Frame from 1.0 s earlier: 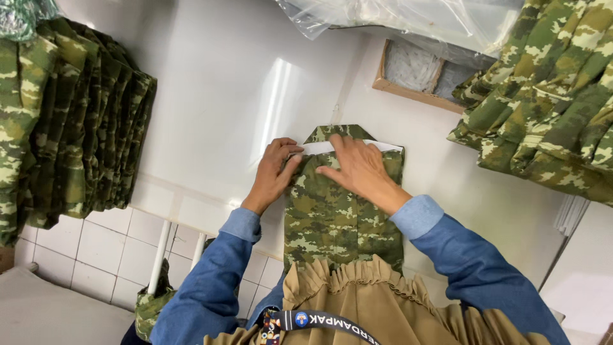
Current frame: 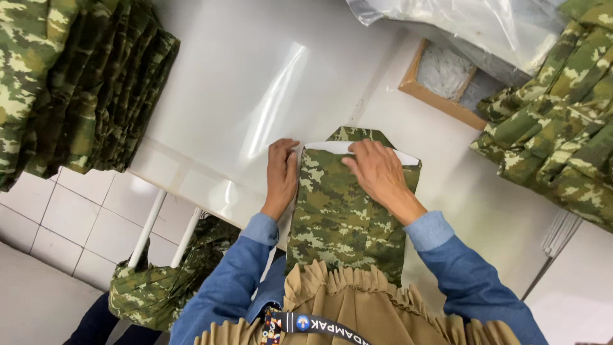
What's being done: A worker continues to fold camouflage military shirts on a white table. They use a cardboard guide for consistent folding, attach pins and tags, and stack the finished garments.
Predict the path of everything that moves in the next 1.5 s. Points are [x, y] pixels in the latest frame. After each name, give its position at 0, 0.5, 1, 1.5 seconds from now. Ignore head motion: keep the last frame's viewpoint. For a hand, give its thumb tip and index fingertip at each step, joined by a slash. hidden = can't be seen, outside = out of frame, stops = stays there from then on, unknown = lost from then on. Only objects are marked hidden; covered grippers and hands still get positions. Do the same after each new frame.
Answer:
left hand: [291, 156]/[299, 148] [307, 162]/[311, 158] [311, 149]/[315, 140] [322, 147]/[317, 150]
right hand: [347, 167]/[353, 159] [321, 161]/[323, 150] [319, 164]/[331, 158] [320, 158]/[329, 157]

